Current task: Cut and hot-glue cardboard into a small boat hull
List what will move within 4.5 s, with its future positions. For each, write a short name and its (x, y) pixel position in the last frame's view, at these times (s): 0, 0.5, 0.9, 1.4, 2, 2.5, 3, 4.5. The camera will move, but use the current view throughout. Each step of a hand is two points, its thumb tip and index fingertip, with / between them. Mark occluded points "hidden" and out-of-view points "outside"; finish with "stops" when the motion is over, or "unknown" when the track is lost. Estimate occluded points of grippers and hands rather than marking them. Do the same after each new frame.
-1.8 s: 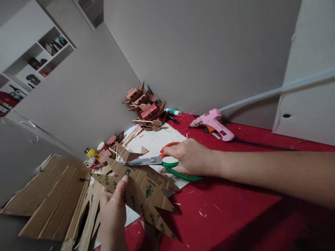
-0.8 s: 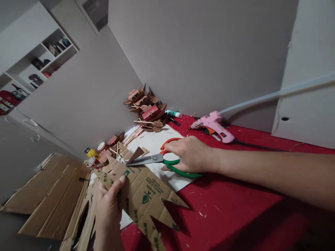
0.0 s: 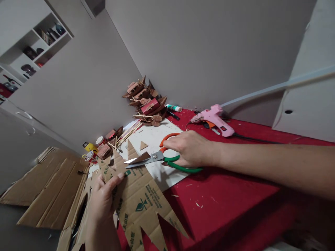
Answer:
scissors with orange and green handles: (160, 156) (160, 157) (166, 135) (170, 132) (164, 135) (163, 142) (166, 140) (157, 139)
spiked cardboard hull cutout: (135, 197) (134, 199) (113, 161) (140, 151) (134, 149) (104, 157) (97, 158) (130, 160)
left hand: (125, 174)/(118, 168) (123, 174)/(119, 169) (117, 169)/(118, 163) (130, 164)/(120, 154) (139, 162)/(135, 155) (113, 162)/(109, 162) (108, 164)/(106, 166) (115, 165)/(98, 153)
right hand: (164, 161)/(166, 150) (166, 163)/(166, 155) (158, 149)/(171, 148) (165, 153)/(167, 150) (161, 153)/(167, 151) (169, 146)/(170, 142) (172, 143)/(174, 141) (143, 161)/(147, 163)

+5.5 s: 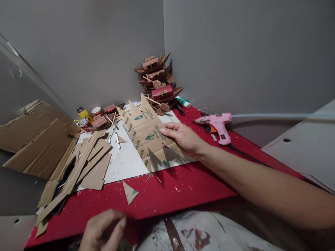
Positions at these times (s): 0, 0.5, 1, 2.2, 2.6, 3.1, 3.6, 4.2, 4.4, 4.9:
spiked cardboard hull cutout: (145, 132) (143, 139) (142, 139) (145, 140) (139, 134) (152, 122) (158, 106) (159, 108) (158, 107) (153, 117)
left hand: (127, 220)/(129, 223) (145, 157)/(145, 164) (122, 130)/(120, 133) (128, 139)/(126, 141) (131, 139)/(125, 143) (138, 138)/(140, 138) (143, 143)/(142, 139) (142, 127)/(139, 124) (136, 131)/(136, 133) unknown
right hand: (158, 131)/(157, 132) (158, 136)/(156, 141) (158, 139)/(156, 143) (156, 135)/(156, 139) (157, 141)/(155, 123) (167, 126)/(161, 125) (175, 114)/(170, 114) (175, 117)/(173, 115) (176, 118)/(174, 118) (170, 126)/(170, 125)

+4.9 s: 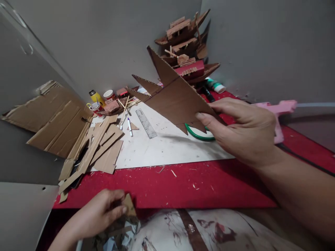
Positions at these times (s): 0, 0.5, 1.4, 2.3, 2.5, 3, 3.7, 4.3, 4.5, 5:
spiked cardboard hull cutout: (175, 101) (177, 105) (179, 94) (161, 141) (162, 143) (162, 143) (163, 140) stops
clear ruler: (146, 123) (146, 123) (135, 120) (130, 129) stops
right hand: (198, 113)/(198, 112) (200, 113)/(191, 111) (203, 108)/(195, 97) (176, 152)/(176, 154) (177, 155)/(178, 159) (177, 155)/(177, 159) (176, 149)/(175, 153) (169, 150)/(166, 151) (169, 153)/(167, 153) (170, 147)/(170, 151)

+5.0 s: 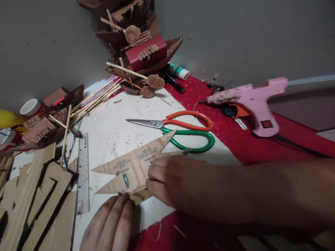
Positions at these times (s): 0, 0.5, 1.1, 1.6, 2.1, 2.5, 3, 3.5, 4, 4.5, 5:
spiked cardboard hull cutout: (138, 172) (140, 170) (132, 169) (139, 173) (139, 172) (137, 171) (133, 180) (136, 175) (136, 181) (139, 175) (144, 199)
left hand: (123, 220)/(133, 201) (133, 218)/(139, 200) (132, 188)/(134, 190) (137, 200)/(140, 194) (145, 199)/(149, 196) (145, 188)/(144, 188) (121, 217)/(120, 207) (130, 200)/(126, 204) (141, 211)/(139, 204) (139, 199)/(141, 197) outside/(134, 237)
right hand: (157, 188)/(158, 193) (154, 201)/(149, 197) (152, 182)/(153, 187) (168, 183)/(171, 186) (165, 184)/(165, 188) (160, 184)/(161, 185) (159, 185)/(160, 188) (163, 184)/(165, 188) (163, 194)/(164, 195) (159, 184)/(168, 187) (181, 208)/(189, 223)

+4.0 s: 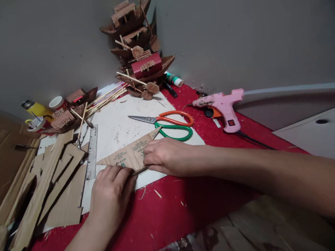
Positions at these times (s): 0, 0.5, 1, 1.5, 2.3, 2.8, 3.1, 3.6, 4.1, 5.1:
spiked cardboard hull cutout: (132, 157) (134, 154) (136, 169) (138, 173) (136, 168) (138, 163) (138, 164) (136, 159) stops
left hand: (133, 177)/(132, 173) (132, 169)/(134, 168) (118, 206)/(126, 193) (117, 217)/(124, 201) (122, 192)/(124, 195) (131, 185)/(130, 188) (133, 183)/(131, 185) (144, 171)/(144, 177) (140, 171)/(144, 170) (144, 176)/(147, 172)
right hand: (149, 166)/(151, 169) (148, 160)/(154, 163) (160, 174)/(164, 183) (159, 181)/(159, 186) (159, 172)/(162, 178) (164, 168)/(161, 172) (162, 168)/(160, 170) (154, 170)/(154, 169) (151, 166)/(151, 166) (151, 172)/(149, 171)

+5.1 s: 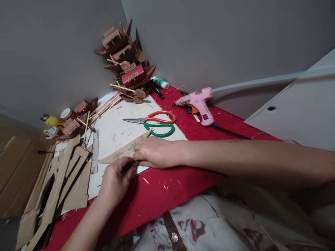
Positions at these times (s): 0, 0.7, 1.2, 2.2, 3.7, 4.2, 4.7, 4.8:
spiked cardboard hull cutout: (127, 153) (129, 155) (127, 159) (130, 162) (130, 165) (129, 165) (130, 165) (130, 159)
left hand: (134, 166)/(138, 164) (129, 164)/(126, 170) (111, 156)/(109, 149) (119, 160)/(117, 159) (117, 163)/(118, 168) (120, 158)/(119, 163) (127, 154)/(128, 159) (126, 152)/(128, 157)
right hand: (139, 162)/(139, 163) (141, 160)/(142, 160) (137, 146)/(135, 141) (136, 147)/(137, 146) (137, 152)/(138, 155) (136, 155)/(137, 154) (131, 154)/(133, 154) (130, 152)/(132, 154)

